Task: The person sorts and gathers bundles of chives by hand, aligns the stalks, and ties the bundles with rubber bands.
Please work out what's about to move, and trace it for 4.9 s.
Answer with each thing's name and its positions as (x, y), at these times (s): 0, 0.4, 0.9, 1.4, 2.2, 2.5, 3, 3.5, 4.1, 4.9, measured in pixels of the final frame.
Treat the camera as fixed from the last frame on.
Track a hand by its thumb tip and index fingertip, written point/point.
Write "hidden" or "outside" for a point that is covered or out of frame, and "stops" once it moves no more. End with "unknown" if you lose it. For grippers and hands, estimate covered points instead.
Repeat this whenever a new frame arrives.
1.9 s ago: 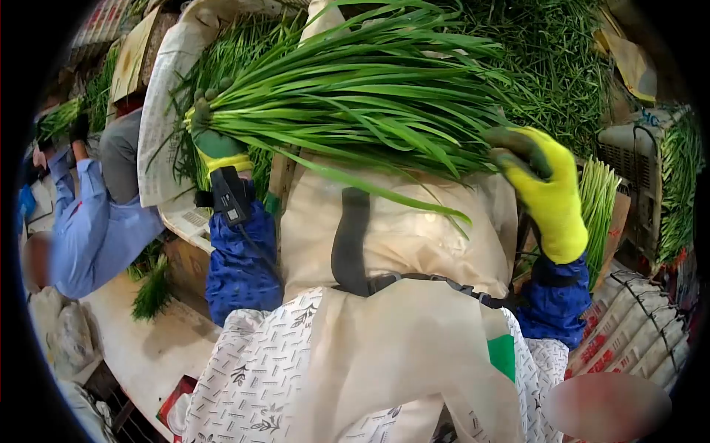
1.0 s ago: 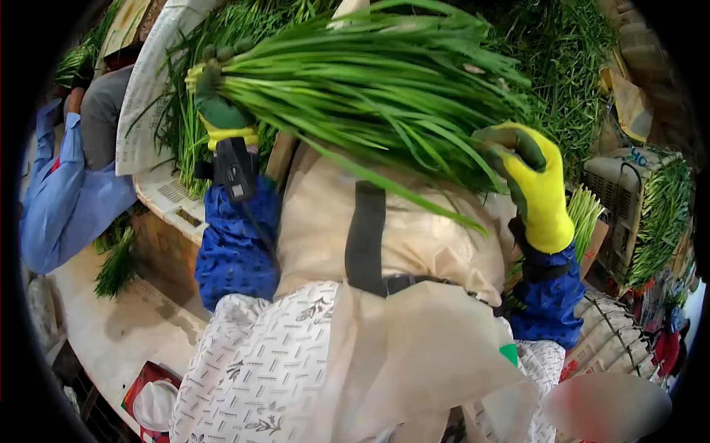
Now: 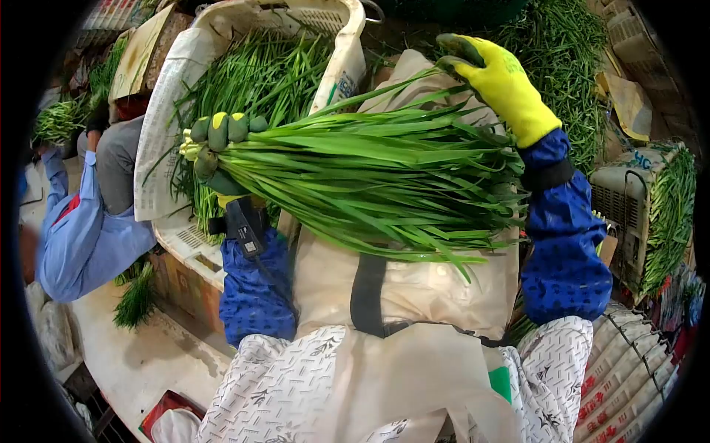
bunch of green chives: (349, 172) (334, 181) (366, 179) outside (645, 404) (575, 349) (547, 312) (561, 342) (570, 273) hidden
left hand: (208, 153)/(195, 135) (204, 155)/(189, 137) (201, 125)/(185, 106) (358, 99)/(351, 73) (618, 330)/(630, 335) (597, 329)/(600, 333) (581, 283)/(586, 286) (594, 323)/(598, 313) (645, 201)/(643, 189) (604, 250)/(613, 254)
right hand: (449, 62)/(444, 42) (512, 77)/(517, 68) (427, 245)/(461, 23) unknown

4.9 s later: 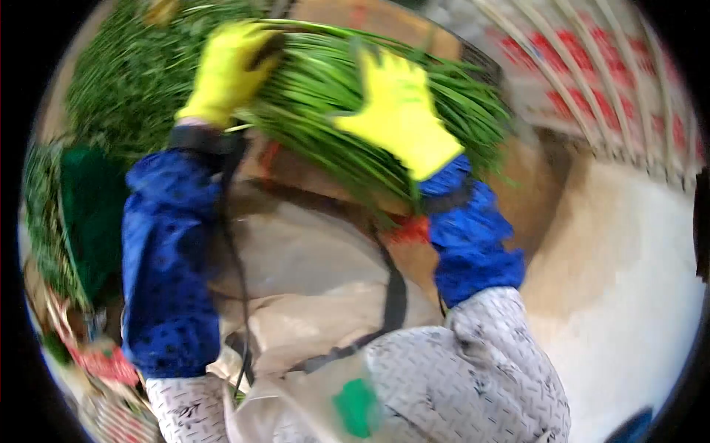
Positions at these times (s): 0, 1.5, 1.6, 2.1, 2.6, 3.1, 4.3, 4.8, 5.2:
few loose chive stalks: hidden hidden hidden hidden (609, 170) (494, 161) hidden hidden hidden
left hand: (269, 55)/(277, 30) (365, 59)/(362, 34) (362, 60)/(365, 35) (370, 62)/(358, 43) (482, 99)/(475, 32) (442, 185)/(446, 158) (351, 61)/(350, 39) (357, 88)/(346, 66) (349, 92)/(348, 66)
right hand: (338, 114)/(364, 43) (453, 162)/(464, 155) (450, 163)/(460, 157) (488, 163)/(488, 158) (658, 215)/(661, 192) (585, 218)/(566, 190) (479, 79)/(473, 70) (460, 72)/(459, 83) (448, 68)/(445, 69)

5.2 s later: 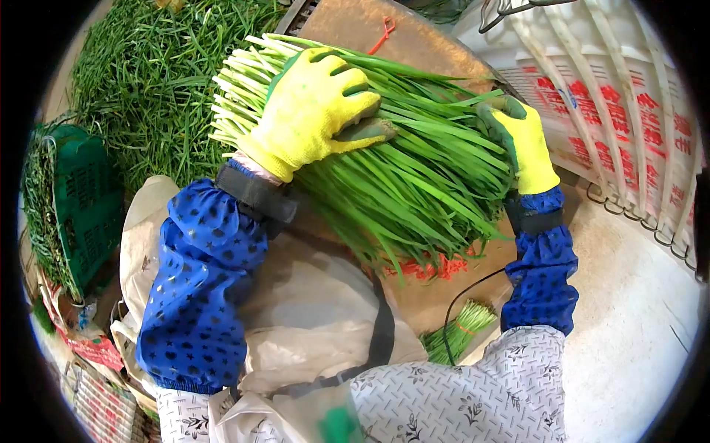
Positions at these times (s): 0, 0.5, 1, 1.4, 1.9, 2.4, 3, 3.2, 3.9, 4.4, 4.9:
single chive stalk: hidden (483, 87) (446, 20) outside (362, 29) outside (346, 46) (342, 43) hidden hidden hidden
left hand: (369, 131)/(372, 100) (373, 124)/(373, 91) (364, 124)/(359, 88) (299, 36)/outside (297, 34)/(306, 18) (428, 2)/outside unknown
right hand: (485, 110)/(481, 109) (544, 109)/(544, 95) (673, 113)/(668, 91) unknown

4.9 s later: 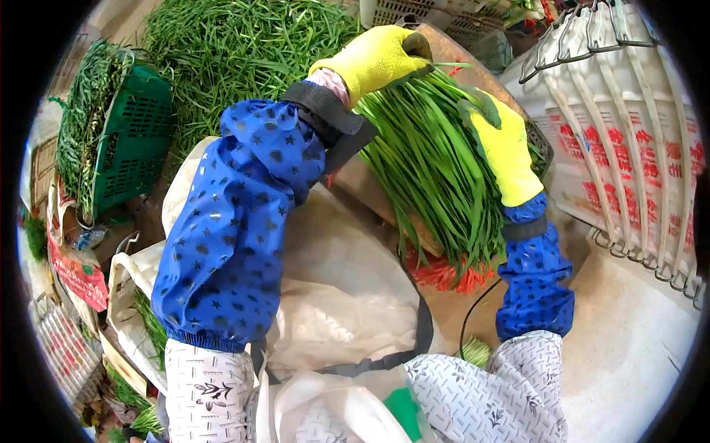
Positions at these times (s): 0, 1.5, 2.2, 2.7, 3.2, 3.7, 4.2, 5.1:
large bundle of green chives: (433, 150) (433, 150) (433, 150) (433, 150) (433, 150) (433, 150) (433, 150) (411, 142)
red tie band: (331, 179) hidden (461, 79) (449, 81) (438, 84) (369, 169) (415, 143) (421, 139)
left hand: (427, 68)/(425, 62) (447, 86)/(446, 67) (453, 85)/(446, 81) unknown
right hand: (465, 109)/(466, 90) (462, 59)/(456, 43) (462, 75)/(468, 72) unknown

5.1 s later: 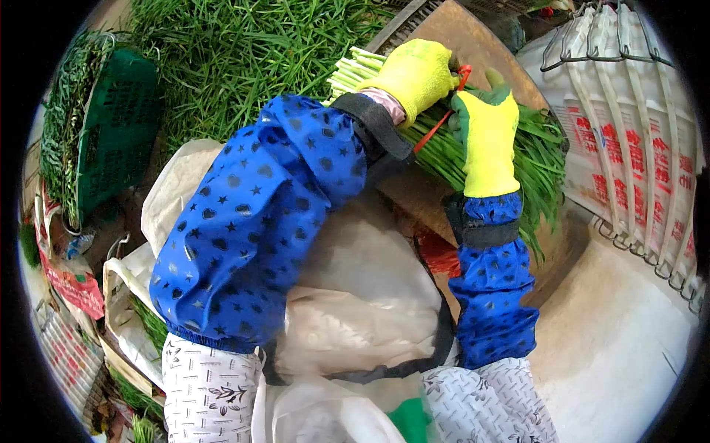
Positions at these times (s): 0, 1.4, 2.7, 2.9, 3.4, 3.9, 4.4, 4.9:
large bundle of green chives: (455, 133) (450, 135) (467, 145) (477, 135) (456, 131) (454, 135) (454, 128) (456, 122)
red tie band: (442, 122) (387, 203) (399, 217) (429, 151) (445, 123) (443, 126) (442, 123) (429, 124)
left hand: (456, 79)/(451, 69) (464, 74)/(459, 81) (462, 80)/(454, 77) (453, 83)/(451, 74) (449, 74)/(443, 65) (447, 76)/(441, 67) (445, 79)/(449, 72) (438, 75)/(435, 63)
right hand: (452, 96)/(488, 72) (497, 116)/(513, 84) (395, 216)/(391, 200) (414, 176)/(421, 149) (448, 100)/(467, 60) (444, 102)/(470, 63) (447, 98)/(467, 61) (434, 132)/(451, 100)

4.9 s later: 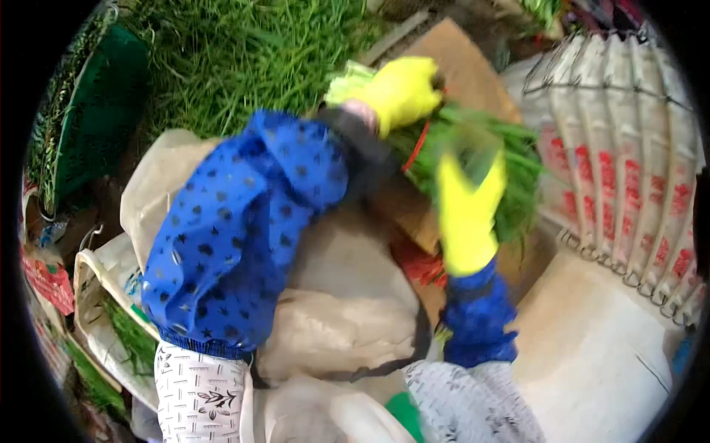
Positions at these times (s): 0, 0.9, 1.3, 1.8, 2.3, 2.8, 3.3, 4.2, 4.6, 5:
large bundle of green chives: (444, 138) (497, 184) (510, 199) (487, 169) (486, 187) (592, 184) (489, 119) (476, 172) (451, 106) (452, 112)
red tie band: (422, 140) (442, 136) (454, 134) (434, 178) (416, 191) (525, 188) (500, 179) (438, 161) (431, 61) (430, 66)
left hand: (436, 94)/(434, 83) (424, 136)/(428, 121) (424, 176)/(439, 88) (418, 195)/(416, 121) (473, 182)/(451, 125) (586, 237)/(623, 84) (476, 152)/(469, 84) (373, 134)/(418, 69) (410, 87)/(390, 70) (429, 106)/(404, 73)
right hand: (433, 148)/(452, 120) (411, 152)/(449, 111) (446, 142)/(443, 128) (462, 220)/(458, 211) (438, 223)/(426, 210) (577, 194)/(584, 180) (496, 147)/(505, 130) (498, 158)/(483, 143) (492, 57)/(483, 50) (473, 52)/(466, 45)

